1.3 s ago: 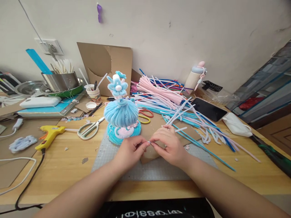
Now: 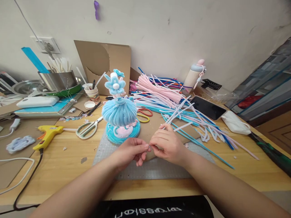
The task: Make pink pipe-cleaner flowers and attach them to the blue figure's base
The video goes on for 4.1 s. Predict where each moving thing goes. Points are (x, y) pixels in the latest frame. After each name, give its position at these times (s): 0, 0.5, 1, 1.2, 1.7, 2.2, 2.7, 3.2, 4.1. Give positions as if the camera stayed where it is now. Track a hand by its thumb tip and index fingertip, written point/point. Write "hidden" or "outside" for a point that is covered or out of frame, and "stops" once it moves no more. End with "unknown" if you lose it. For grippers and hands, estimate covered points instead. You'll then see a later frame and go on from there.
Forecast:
pale lavender-white pipe cleaner: (170, 133) (169, 138) (167, 138) (166, 143) (164, 162) (166, 165) stops
left hand: (151, 145)/(150, 152) (151, 143)/(149, 147) (150, 141)/(148, 143) (150, 141)/(148, 142) (148, 139)/(146, 139) (146, 137)/(148, 138) (148, 138)/(146, 139) (147, 137)/(145, 141) (145, 134)/(145, 135)
right hand: (154, 144)/(153, 148) (153, 142)/(152, 146) (153, 141)/(151, 143) (152, 143)/(149, 144) (148, 142)/(147, 144) (148, 140)/(150, 149) (146, 143)/(147, 150) (148, 139)/(149, 147) (149, 140)/(151, 148)

